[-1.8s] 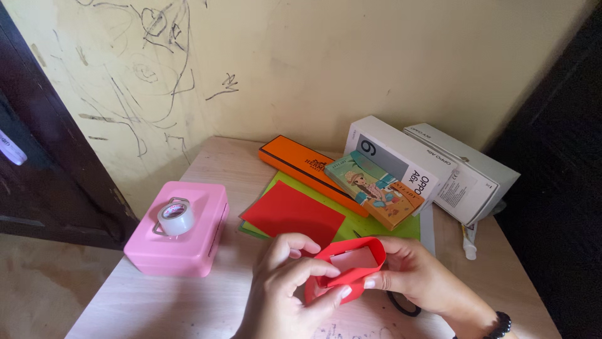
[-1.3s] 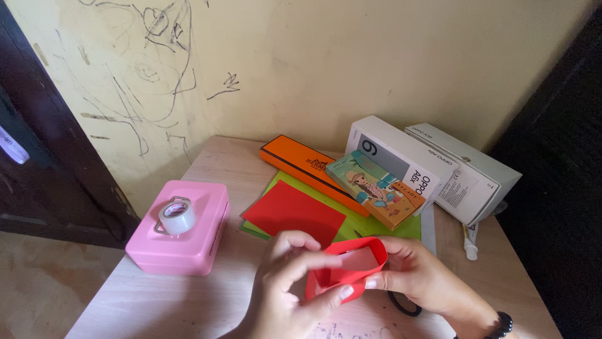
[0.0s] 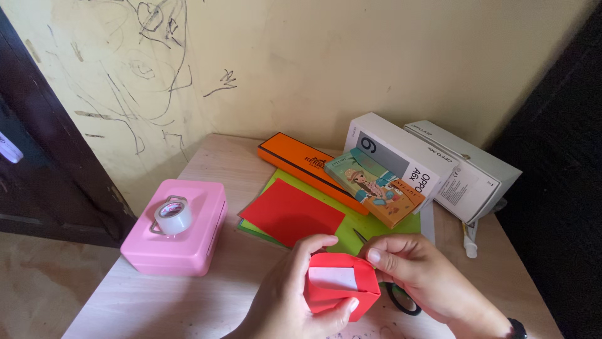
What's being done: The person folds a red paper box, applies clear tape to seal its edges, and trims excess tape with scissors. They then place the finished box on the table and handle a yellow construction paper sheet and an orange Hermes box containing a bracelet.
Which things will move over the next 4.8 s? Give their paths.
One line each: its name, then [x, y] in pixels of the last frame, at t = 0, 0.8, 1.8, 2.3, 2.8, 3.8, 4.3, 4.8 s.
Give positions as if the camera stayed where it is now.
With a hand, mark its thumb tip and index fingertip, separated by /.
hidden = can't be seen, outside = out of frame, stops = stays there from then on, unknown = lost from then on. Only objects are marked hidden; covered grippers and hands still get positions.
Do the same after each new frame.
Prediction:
red paper box: [340, 285] [342, 286] [344, 269] [349, 269] [350, 269] [354, 275] [363, 272] [365, 274]
left hand: [350, 305]/[330, 240] [352, 306]/[333, 245] [329, 282]/[297, 241] [330, 285]/[312, 257] [327, 283]/[316, 247] [336, 303]/[339, 265] [348, 305]/[347, 281] [346, 295]/[345, 273]
right hand: [376, 253]/[363, 264] [365, 265]/[361, 268] [370, 290]/[355, 250] [385, 238]/[371, 241] [384, 252]/[371, 242] [385, 252]/[374, 248] [393, 244]/[378, 217] [385, 285]/[363, 245]

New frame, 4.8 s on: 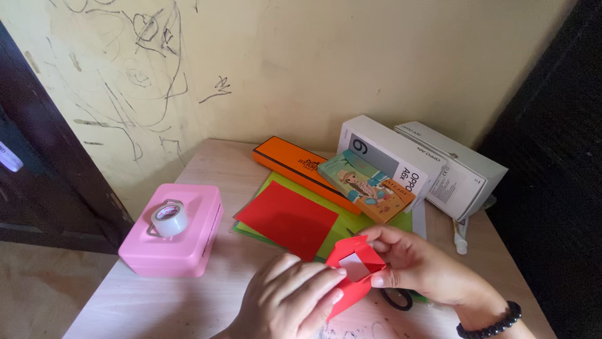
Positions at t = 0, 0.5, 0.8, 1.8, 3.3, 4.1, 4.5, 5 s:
red paper box: [355, 271] [355, 272] [356, 274] [355, 286] [347, 280] [352, 273] [343, 272] [343, 274]
left hand: [336, 291]/[334, 270] [340, 307]/[337, 283] [348, 305]/[337, 286] [342, 301]/[332, 290] [337, 298]/[334, 271] [325, 284]/[324, 263] [334, 289]/[326, 243] [331, 289]/[331, 259]
right hand: [374, 282]/[353, 244] [379, 283]/[358, 251] [381, 282]/[360, 250] [347, 274]/[333, 256] [363, 302]/[346, 268] [425, 255]/[390, 212] [356, 299]/[347, 261] [369, 294]/[353, 261]

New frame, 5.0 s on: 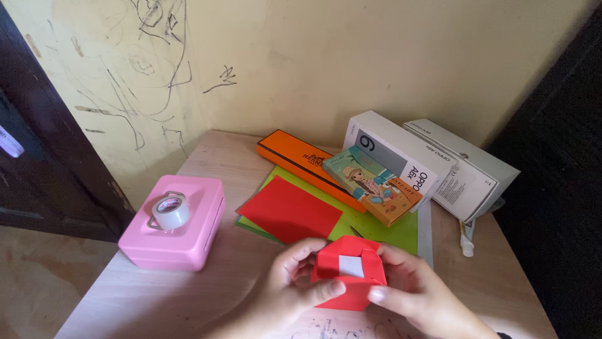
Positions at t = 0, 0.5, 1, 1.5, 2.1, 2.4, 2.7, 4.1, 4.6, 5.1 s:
red paper box: [349, 273] [350, 274] [348, 281] [338, 274] [341, 279] [344, 281] [344, 281] [344, 290] stops
left hand: [337, 289]/[337, 258] [331, 294]/[336, 256] [331, 298]/[338, 258] [328, 287]/[328, 226] [335, 304]/[337, 268] [339, 306]/[352, 272] [340, 309]/[345, 276] [344, 310]/[342, 267] [325, 300]/[337, 252] [323, 299]/[337, 265]

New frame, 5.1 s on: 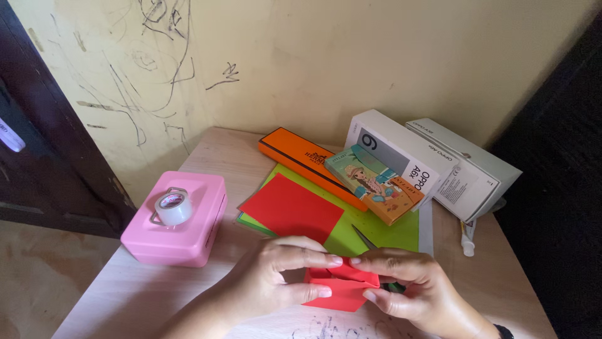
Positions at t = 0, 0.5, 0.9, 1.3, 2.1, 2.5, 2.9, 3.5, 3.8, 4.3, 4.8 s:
red paper box: [341, 284] [340, 286] [335, 284] [334, 283] [342, 286] [344, 290] [345, 288] [343, 291] [343, 281] [353, 272] [361, 268]
left hand: [324, 296]/[337, 262] [325, 296]/[329, 272] [327, 300]/[323, 277] [337, 291]/[318, 275] [335, 269]/[333, 243] [331, 264]/[328, 253] [331, 260]/[328, 252] [319, 300]/[333, 262] [318, 295]/[329, 231] [350, 318]/[344, 258] [366, 306]/[361, 278]
right hand: [375, 299]/[357, 268] [368, 314]/[360, 286] [353, 290]/[356, 281] [358, 283]/[366, 277] [360, 269]/[372, 261] [371, 277]/[363, 266] [366, 287]/[360, 263] [358, 294]/[353, 268] [356, 300]/[354, 268] [374, 266]/[360, 230] [374, 257]/[356, 261]

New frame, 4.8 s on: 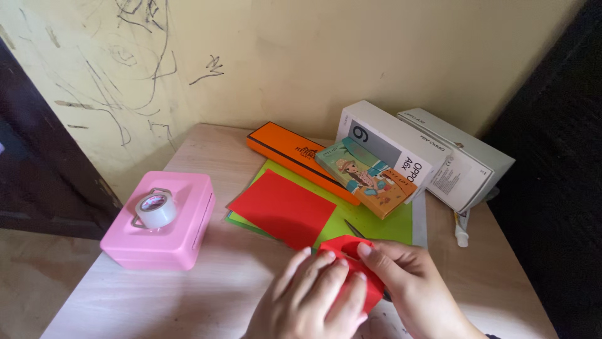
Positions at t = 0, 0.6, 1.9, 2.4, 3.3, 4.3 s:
red paper box: [354, 268] [355, 274] [348, 291] stops
roll of clear tape: [155, 210] [155, 210] [189, 190] [326, 282] [287, 254] [268, 227]
left hand: [361, 305]/[356, 276] [357, 299]/[361, 282] [203, 209]/[187, 178] [340, 314]/[325, 252] [303, 266]/[299, 218] [278, 235]/[277, 189]
right hand: [369, 253]/[351, 257] [393, 238]/[351, 249] [432, 209]/[393, 217] [365, 300]/[354, 254] [327, 228]/[331, 215] [400, 293]/[420, 281]

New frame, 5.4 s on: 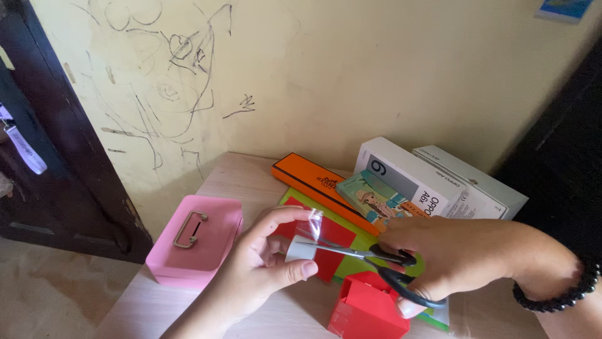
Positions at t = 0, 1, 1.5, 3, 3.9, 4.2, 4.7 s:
red paper box: [369, 309] [369, 309] [369, 309] [375, 316] stops
roll of clear tape: [301, 250] [306, 257] [210, 226] [204, 226] stops
black-handled scissors: [374, 259] [367, 257] [415, 251] [398, 267] stops
piece of clear tape: [311, 224] [317, 227] hidden [407, 246] [389, 311] [391, 311] [383, 316]
left hand: [313, 269]/[310, 217] [315, 276]/[315, 219] [223, 237]/[206, 183] [360, 306]/[360, 282] [373, 335]/[368, 295] [376, 319]/[374, 286] [371, 316]/[369, 289]
right hand: [406, 300]/[399, 267] [376, 288]/[392, 266] [415, 267]/[433, 267] [431, 249]/[421, 251] [400, 304]/[398, 305] [400, 299]/[385, 296] [388, 318]/[393, 314]

